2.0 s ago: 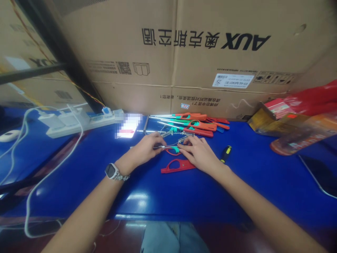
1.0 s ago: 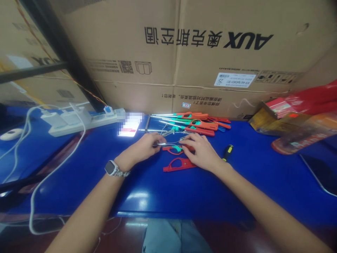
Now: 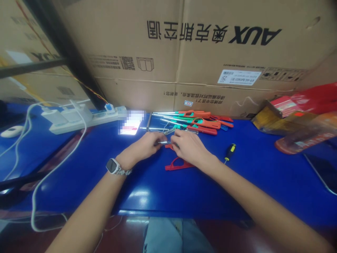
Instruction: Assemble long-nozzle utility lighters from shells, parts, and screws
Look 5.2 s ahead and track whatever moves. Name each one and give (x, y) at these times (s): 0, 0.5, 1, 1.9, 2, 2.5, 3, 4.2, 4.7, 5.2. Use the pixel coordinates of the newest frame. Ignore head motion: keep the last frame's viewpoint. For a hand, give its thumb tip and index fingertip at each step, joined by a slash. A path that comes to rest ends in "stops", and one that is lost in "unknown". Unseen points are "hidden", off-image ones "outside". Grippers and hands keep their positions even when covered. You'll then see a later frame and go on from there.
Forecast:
long-nozzle lighter body with green trigger: (170, 145) (169, 146) (169, 147) (180, 145) stops
left hand: (160, 145)/(167, 144) (161, 144)/(166, 144) (164, 148)/(168, 146) (170, 145)/(172, 145) (170, 145)/(172, 145) (169, 145)/(171, 146) (168, 145)/(170, 145) (174, 143)/(175, 145) (174, 140)/(174, 144) (178, 142)/(179, 142)
right hand: (174, 142)/(173, 145) (175, 143)/(172, 144) (174, 147)/(169, 145) (179, 152)/(176, 140) (183, 145)/(178, 138) (190, 140)/(187, 139) (191, 145)/(186, 143) (195, 150)/(187, 144) stops

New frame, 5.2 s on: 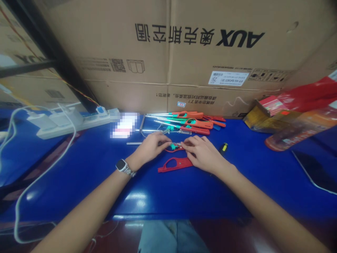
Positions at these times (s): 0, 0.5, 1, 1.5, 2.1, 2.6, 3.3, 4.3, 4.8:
red lighter shell half: (177, 164) (177, 164) (177, 164) (177, 164) (177, 164) (177, 164) (178, 162) (179, 141) (177, 141)
left hand: (171, 143)/(172, 144) (172, 142)/(172, 145) (167, 147)/(168, 149) (165, 150)/(169, 146) (162, 144)/(166, 144) (160, 144)/(166, 144) (159, 146)/(165, 140) (165, 137)/(165, 141) (160, 136)/(162, 139)
right hand: (188, 150)/(180, 145) (188, 151)/(180, 145) (184, 150)/(180, 145) (184, 150)/(182, 144) (185, 148)/(183, 144) (185, 148)/(182, 144) (181, 163)/(177, 156) (178, 148)/(176, 140) (177, 148)/(174, 139)

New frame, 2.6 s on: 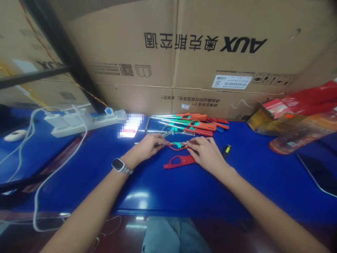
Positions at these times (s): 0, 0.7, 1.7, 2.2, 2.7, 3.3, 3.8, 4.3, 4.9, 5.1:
red lighter shell half: (181, 161) (181, 162) (182, 142) (181, 142) (183, 145) (176, 137) (182, 138) stops
orange lighter shell half: hidden hidden hidden hidden hidden (220, 119) (219, 120) (224, 120) (199, 139) (186, 139)
left hand: (165, 145)/(170, 145) (164, 146)/(169, 140) (169, 138)/(169, 141) (164, 137)/(166, 140) (172, 139)/(173, 142) (172, 135)/(174, 137) (207, 120)/(208, 123) (213, 120)/(217, 115) (192, 137)/(191, 134) (181, 139)/(179, 136)
right hand: (189, 148)/(185, 144) (184, 163)/(181, 156) (181, 149)/(179, 141) (180, 148)/(178, 140) (188, 151)/(184, 145) (188, 138)/(183, 138) (224, 127)/(220, 124) (228, 124)/(225, 124) (202, 145)/(199, 133) (185, 145)/(181, 134)

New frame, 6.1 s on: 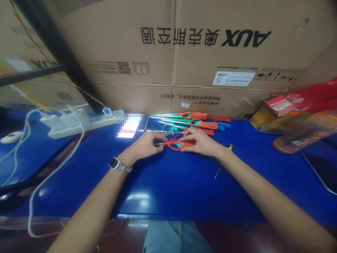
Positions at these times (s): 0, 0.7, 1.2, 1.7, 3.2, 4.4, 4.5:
orange lighter shell half: (181, 143) (182, 145) (184, 147) (186, 150) (182, 145) (182, 154) (181, 157)
left hand: (164, 145)/(169, 143) (167, 146)/(169, 146) (169, 148)/(169, 148) (176, 148)/(173, 149) (173, 149)/(171, 144) (175, 125)/(179, 131) (178, 126)/(182, 134)
right hand: (181, 151)/(177, 141) (183, 151)/(179, 143) (183, 153)/(181, 147) (184, 146)/(182, 140) (181, 148)/(184, 150) (174, 140)/(169, 142) (173, 140)/(167, 142)

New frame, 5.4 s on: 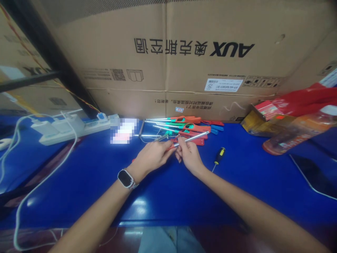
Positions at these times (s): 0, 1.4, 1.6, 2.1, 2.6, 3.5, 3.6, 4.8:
left hand: (173, 150)/(168, 152) (172, 148)/(170, 151) (172, 148)/(170, 151) (174, 149)/(171, 152) (174, 149)/(178, 142) (175, 148)/(172, 151) stops
right hand: (178, 137)/(181, 153) (178, 136)/(180, 140) (179, 136)/(182, 142) (181, 136)/(184, 143) (180, 134)/(185, 142) (185, 132)/(185, 141) (186, 132)/(186, 141) (177, 135)/(177, 142)

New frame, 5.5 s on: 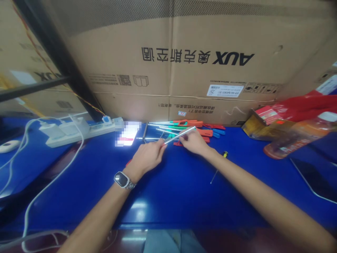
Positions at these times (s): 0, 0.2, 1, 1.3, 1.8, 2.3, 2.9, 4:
long-nozzle lighter body with green trigger: (161, 145) (157, 144) (159, 144) (162, 146) (161, 147) (163, 146) (162, 146) (170, 149)
orange lighter shell half: (129, 163) (127, 163) (127, 162) (129, 162) (128, 162) (129, 161) (128, 161) (168, 151)
small green nozzle collar: hidden hidden (189, 129) (197, 131) (193, 133) (195, 132) (194, 131) (176, 144)
left hand: (165, 146)/(161, 149) (162, 144)/(158, 147) (162, 143)/(158, 147) (165, 147)/(160, 151) (166, 148)/(161, 151) (166, 148)/(166, 142) (166, 148)/(163, 147) (170, 152)/(172, 139)
right hand: (181, 138)/(180, 140) (173, 135)/(176, 137) (181, 128)/(180, 128) (198, 128)/(197, 128) (193, 132)/(194, 132) (192, 134)/(192, 133) (192, 134)/(195, 140) (171, 140)/(173, 152)

